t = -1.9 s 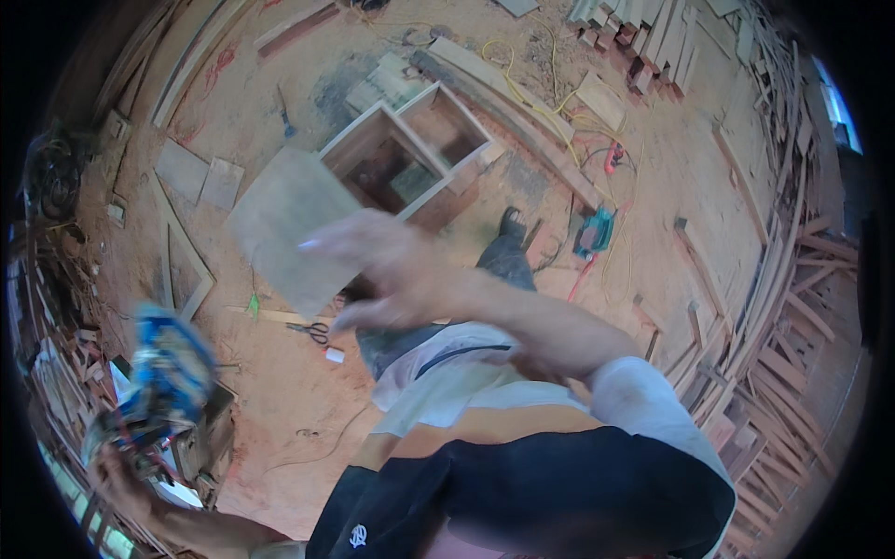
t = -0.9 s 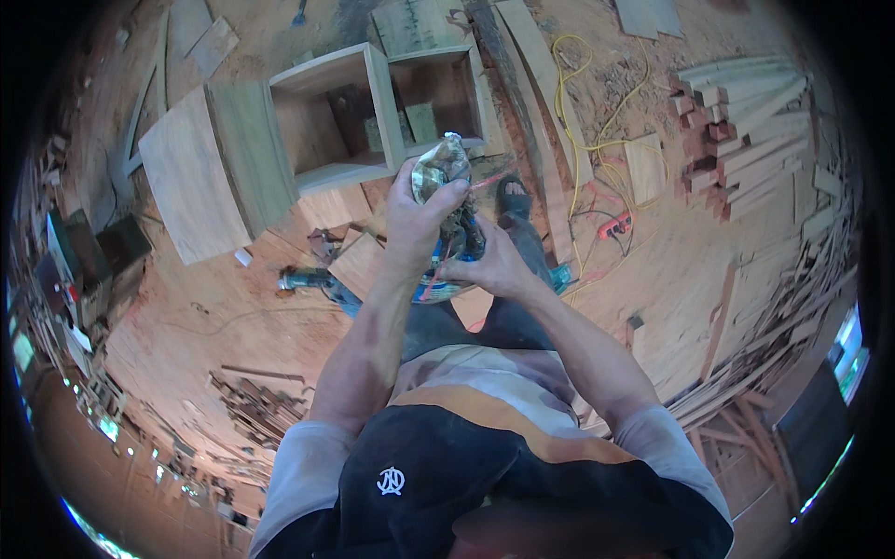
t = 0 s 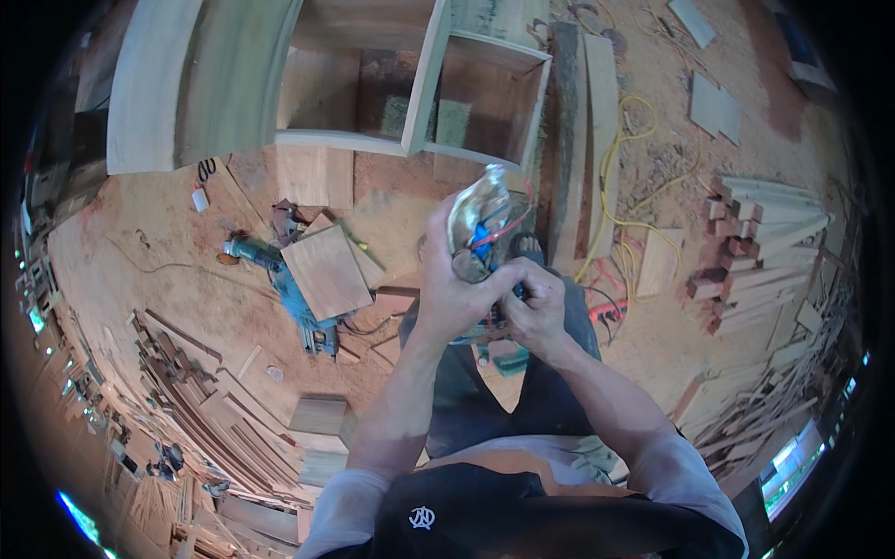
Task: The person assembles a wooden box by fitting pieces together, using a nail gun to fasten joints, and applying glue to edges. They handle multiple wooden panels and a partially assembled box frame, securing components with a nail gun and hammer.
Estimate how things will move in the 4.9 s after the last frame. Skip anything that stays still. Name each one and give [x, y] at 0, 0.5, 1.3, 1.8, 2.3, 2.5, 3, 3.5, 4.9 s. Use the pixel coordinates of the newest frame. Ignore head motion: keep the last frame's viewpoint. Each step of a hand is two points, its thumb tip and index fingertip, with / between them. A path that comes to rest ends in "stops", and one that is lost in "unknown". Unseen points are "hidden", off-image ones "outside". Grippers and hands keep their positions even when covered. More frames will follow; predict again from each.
blue and white plastic glue bag: [482, 245] [499, 159] [503, 96] [509, 85] [515, 67] [518, 57] [502, 87] [474, 82] [473, 82]
left hand: [516, 263]/[466, 199] [507, 150]/[491, 125] [533, 69]/[513, 62] [530, 66]/[517, 64] [535, 65]/[510, 53] [534, 64]/[506, 46] [521, 61]/[511, 64] [488, 52]/[481, 54] [460, 52]/[451, 52]
right hand: [491, 288]/[493, 275] [550, 158]/[563, 135] [583, 140]/[605, 130] [572, 145]/[595, 132] stops

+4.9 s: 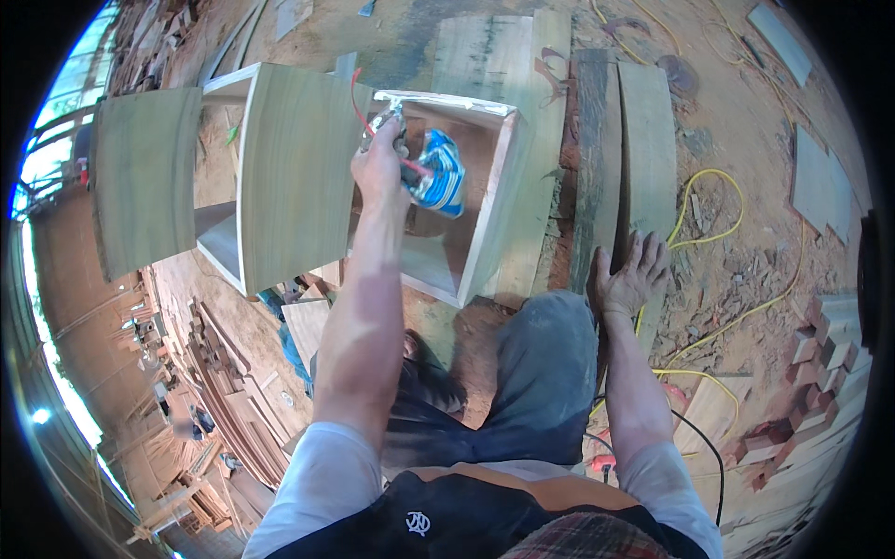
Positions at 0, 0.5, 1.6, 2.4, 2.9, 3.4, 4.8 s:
blue and white plastic glue bag: [422, 161] [469, 160] [459, 230] [414, 279] [437, 302] [447, 276] [420, 287]
left hand: [393, 122]/[392, 121] [489, 131]/[472, 121] [460, 238]/[446, 224] [450, 298]/[434, 286] [446, 309]/[432, 298] [452, 278]/[439, 267] [430, 291]/[416, 278]

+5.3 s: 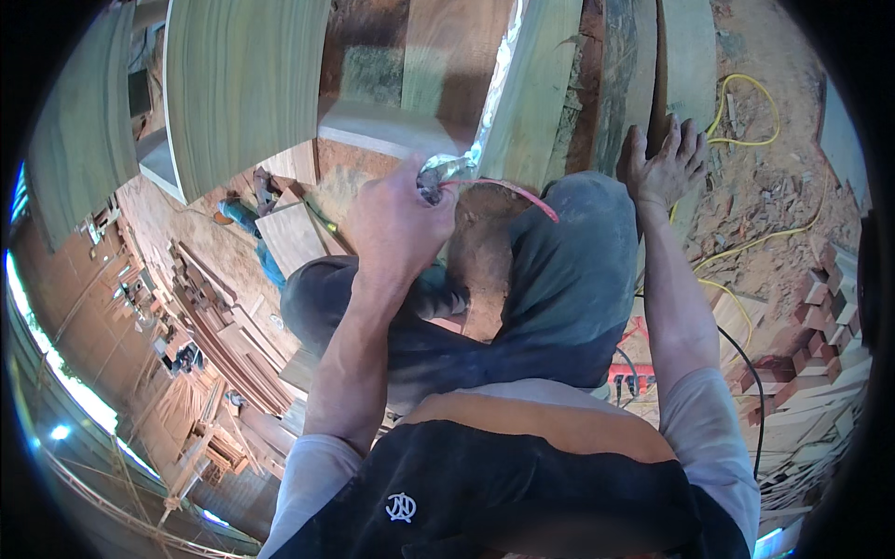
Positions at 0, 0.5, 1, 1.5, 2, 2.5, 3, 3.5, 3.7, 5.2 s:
blue and white plastic glue bag: [439, 177] [412, 178] [349, 166] [329, 172] [331, 166] [259, 231] [235, 286] [287, 305] [281, 291] hidden
square wooden panel: [292, 238] [292, 238] [292, 238] [292, 238] [292, 238] [292, 238] [292, 238] [292, 238] [292, 238] [139, 193]
left hand: [450, 184]/[431, 176] [418, 181]/[403, 173] [361, 161]/[351, 156] [322, 149]/[313, 150] [335, 156]/[323, 149] [238, 225]/[243, 211] [207, 297]/[211, 296] [267, 303]/[271, 308] [258, 290]/[264, 295] [54, 284]/[45, 255]
right hand: [635, 130]/[671, 115] [636, 130]/[674, 115] [638, 131]/[676, 116] [637, 130]/[676, 115] [636, 129]/[673, 116] [652, 129]/[683, 116] [696, 164]/[723, 147] [641, 231]/[658, 227] [621, 236]/[637, 232] [259, 324]/[200, 222]

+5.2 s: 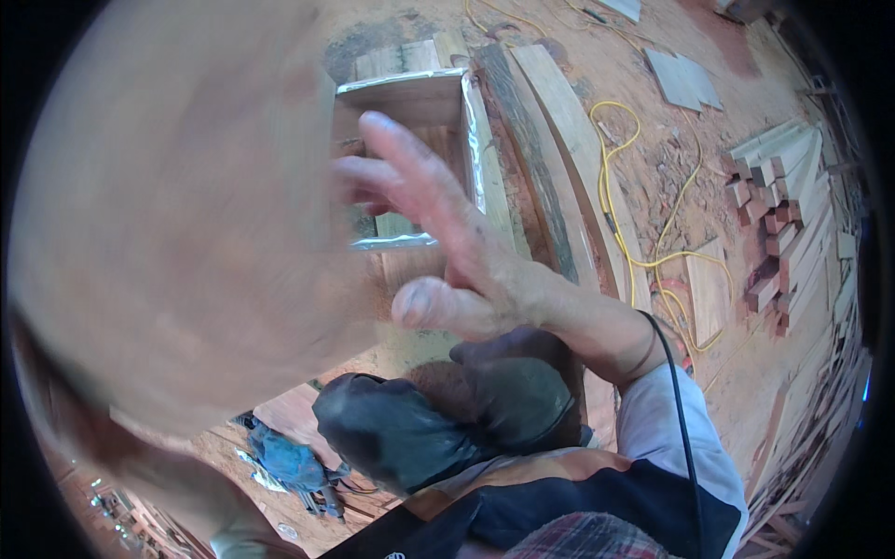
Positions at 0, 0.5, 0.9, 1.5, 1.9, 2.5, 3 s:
square wooden panel: [189, 217] [461, 125] [426, 153] [560, 163] [603, 233] [602, 257] [599, 252]
left hand: [31, 293]/[29, 264] [408, 218]/[343, 176] [382, 263]/[342, 223] [426, 178]/[402, 135] [427, 114]/[406, 74] [431, 114]/[451, 71] [412, 114]/[431, 70]
right hand: [389, 300]/[387, 125] [548, 142]/[556, 109] [502, 148]/[506, 119] [620, 209]/[615, 188] [655, 277]/[652, 258] [653, 295]/[654, 274] [653, 288]/[654, 268]

